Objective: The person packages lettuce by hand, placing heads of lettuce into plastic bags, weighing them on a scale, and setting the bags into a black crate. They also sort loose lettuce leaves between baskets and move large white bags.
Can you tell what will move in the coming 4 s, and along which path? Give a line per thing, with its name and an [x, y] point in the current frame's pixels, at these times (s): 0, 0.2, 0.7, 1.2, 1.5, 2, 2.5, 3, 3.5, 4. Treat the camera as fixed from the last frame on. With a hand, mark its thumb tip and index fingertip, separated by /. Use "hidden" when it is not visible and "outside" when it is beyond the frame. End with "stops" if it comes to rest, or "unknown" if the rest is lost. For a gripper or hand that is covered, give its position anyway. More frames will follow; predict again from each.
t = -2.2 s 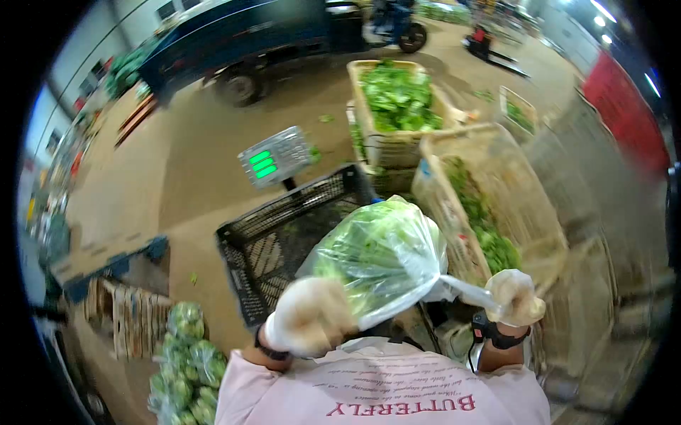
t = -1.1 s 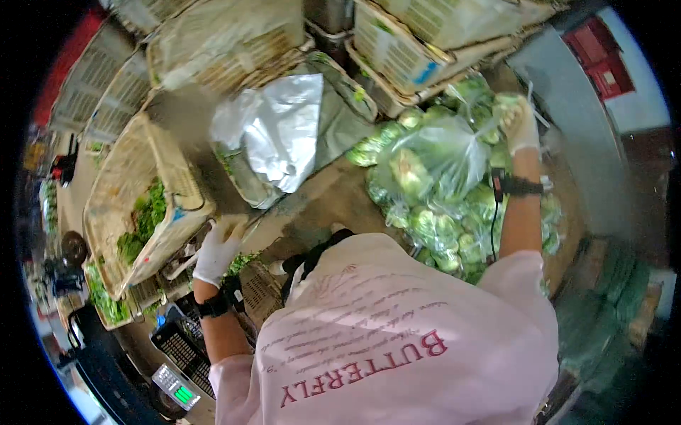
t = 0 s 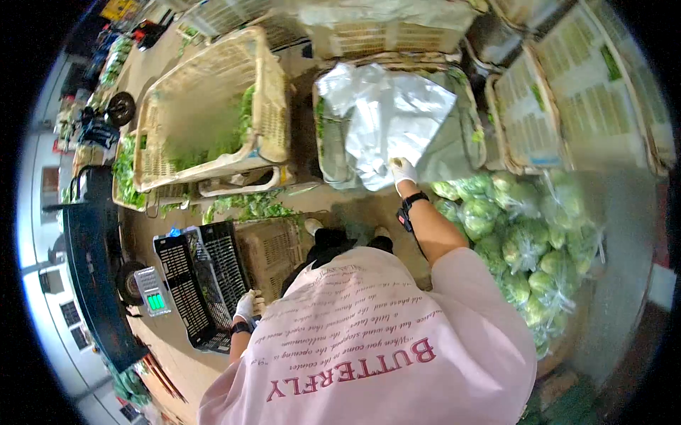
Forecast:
clear plastic bag: [402, 130] [368, 112] [357, 93] [447, 47] [523, 21] [226, 26] [108, 179] [76, 299] [80, 276] [70, 232]
left hand: [253, 285]/[260, 289] [237, 294]/[245, 296] [249, 207]/[257, 213] [388, 130]/[385, 133] [380, 121]/[379, 94] [239, 141]/[236, 151] [168, 220]/[170, 210] [155, 289]/[157, 286] [123, 285]/[130, 273] [142, 240]/[144, 236]
right hand: [389, 157]/[393, 159] [371, 133]/[384, 126] [387, 118]/[392, 116] [395, 101]/[402, 105] [433, 76]/[436, 79] [273, 92]/[284, 89] [187, 167]/[180, 170] [148, 207]/[141, 207] [152, 233]/[155, 233] [139, 189]/[144, 190]

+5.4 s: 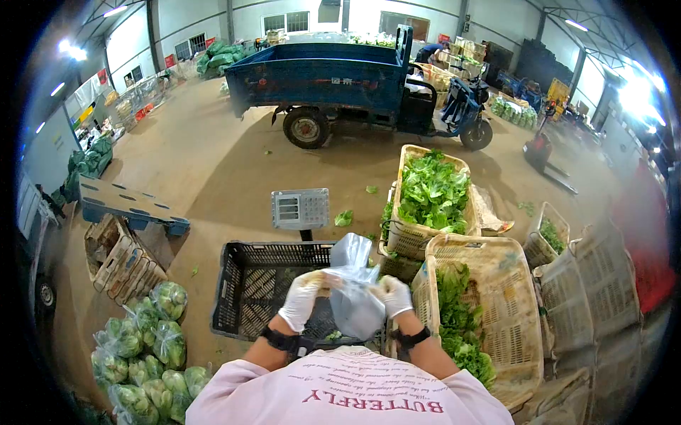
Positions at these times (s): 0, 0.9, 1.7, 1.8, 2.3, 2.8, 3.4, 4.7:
clear plastic bag: [354, 289] [331, 278] [303, 256] [300, 201] [324, 316] [324, 310] [302, 309] [302, 309]
head of green lettuce: hidden hidden hidden hidden [451, 285] [453, 279] [446, 276] [391, 188]
left hand: [324, 272]/[334, 275] [300, 242]/[299, 242] [191, 230]/[195, 226] [206, 252]/[210, 239] [264, 303]/[272, 305] [272, 281]/[278, 283] [263, 301]/[241, 297] [374, 200]/[391, 196]
right hand: [372, 284]/[380, 290] [348, 287]/[368, 253] [382, 213]/[384, 207] [387, 242]/[390, 230] [382, 300]/[376, 306] [454, 269]/[455, 270] [448, 274]/[458, 270] [457, 193]/[462, 190]

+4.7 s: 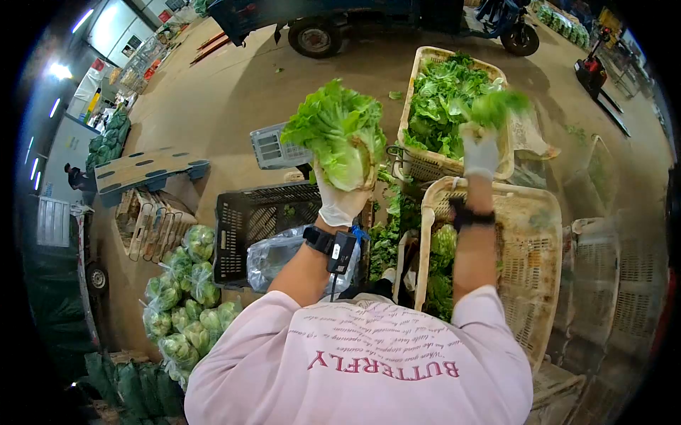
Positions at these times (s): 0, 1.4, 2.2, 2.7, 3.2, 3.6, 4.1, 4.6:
clear plastic bag: [282, 258] [282, 258] [282, 258] [282, 258] [282, 258] [282, 258] [282, 258] [307, 257]
head of green lettuce: [338, 134] [348, 136] [484, 165] [442, 180] [356, 240] [322, 263] [313, 243] [298, 266]
left hand: [316, 154]/[350, 140] [346, 155]/[347, 143] [396, 147]/[396, 130] [438, 202]/[422, 156] [306, 279]/[277, 219] [236, 272]/[231, 252] [273, 273]/[286, 251] [257, 254]/[261, 252]
right hand: [465, 134]/[475, 127] [404, 149]/[414, 126] [493, 190]/[475, 175] [459, 204]/[442, 190] [346, 243]/[340, 224] [303, 260]/[292, 249] [312, 265]/[295, 260] [306, 270]/[301, 253]

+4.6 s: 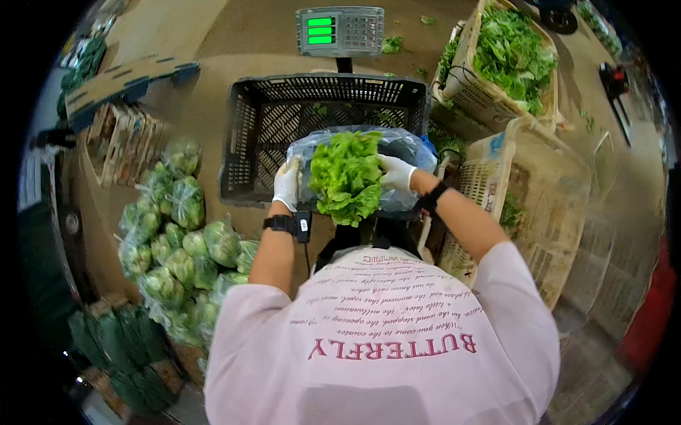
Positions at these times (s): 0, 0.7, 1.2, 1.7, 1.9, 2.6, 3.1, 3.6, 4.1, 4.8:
clear plastic bag: [362, 165] [358, 165] [375, 162] [375, 162] [375, 162] [375, 162] [347, 171] [370, 174] [322, 165] [322, 165]
head of green lettuce: [347, 175] [378, 157] [390, 156] stops
head of green lettuce: hidden [513, 191] [484, 180] [482, 187] [479, 183] [517, 194] [454, 156] [339, 163] [335, 158] [335, 158]
head of green lettuce: hidden hidden [498, 215] [498, 215] [498, 215] [498, 215] hidden hidden hidden [486, 207]
left hand: [297, 156]/[299, 154] [303, 160]/[302, 150] [346, 129]/[332, 98] [366, 127]/[353, 94] [386, 124]/[378, 90] [333, 147]/[299, 121] [315, 152]/[325, 157] [306, 154]/[316, 156] [305, 141]/[289, 120] [408, 113]/[398, 81]
right hand: [373, 181]/[365, 158] [386, 155]/[384, 143] [500, 167]/[502, 161] [499, 183]/[501, 177] [494, 174]/[496, 170] [533, 197]/[534, 188] [460, 157]/[451, 126] [323, 149]/[318, 141] [529, 175]/[524, 167] [483, 212]/[487, 200]

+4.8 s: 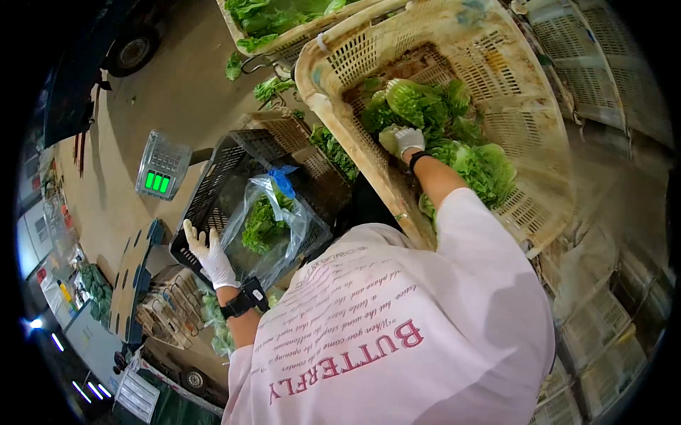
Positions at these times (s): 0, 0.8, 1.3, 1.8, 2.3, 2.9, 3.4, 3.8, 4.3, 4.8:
clear plastic bag: [266, 228] [266, 228] [266, 228] [278, 223] [279, 211] [251, 247] [264, 237] [262, 244] stops
head of green lettuce: [398, 143] [386, 168] [232, 256] [240, 277] [241, 266] [258, 254] [261, 246] stops
left hand: [212, 227]/[188, 218] [276, 239]/[267, 191] [236, 285]/[201, 271] [232, 296]/[232, 288] [243, 281]/[238, 276] [214, 305]/[219, 300] [222, 292]/[214, 281] [214, 300]/[208, 300] [216, 287]/[213, 279] [253, 255]/[252, 246]
right hand: [404, 146]/[399, 129] [400, 111]/[364, 109] [248, 235]/[243, 205] [241, 277]/[223, 265] [254, 265]/[227, 264] [274, 252]/[258, 264] [263, 222]/[249, 204] [340, 234]/[337, 215] [478, 195]/[473, 189] [442, 162]/[463, 145]

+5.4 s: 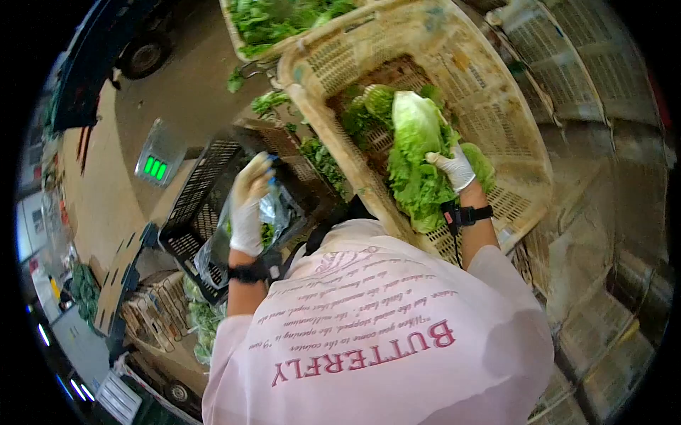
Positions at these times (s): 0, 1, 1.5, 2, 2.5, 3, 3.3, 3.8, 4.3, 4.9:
clear plastic bag: [239, 234] [239, 234] [239, 234] [239, 234] [239, 234] [239, 234] [240, 228] [193, 282] [189, 285] [193, 289]
head of green lettuce: [418, 154] [238, 210] [216, 233] [224, 254] [245, 219] [237, 230] [237, 230] [189, 284] [182, 289] [193, 289]
left hand: [263, 177]/[261, 156] [208, 217]/[218, 191] [177, 249]/[188, 218] [222, 263]/[210, 244] [257, 239]/[251, 216] [202, 279]/[202, 279] [207, 267]/[186, 270] [160, 316]/[169, 325] [163, 306]/[166, 287] [183, 307]/[187, 298]
right hand: [427, 155]/[434, 122] [211, 48]/[204, 38] [206, 232]/[215, 224] [241, 236]/[239, 219] [330, 222]/[327, 209] [281, 224]/[283, 209] [254, 205]/[285, 189] [231, 206]/[238, 202] [200, 248]/[204, 261] [225, 272]/[214, 265]

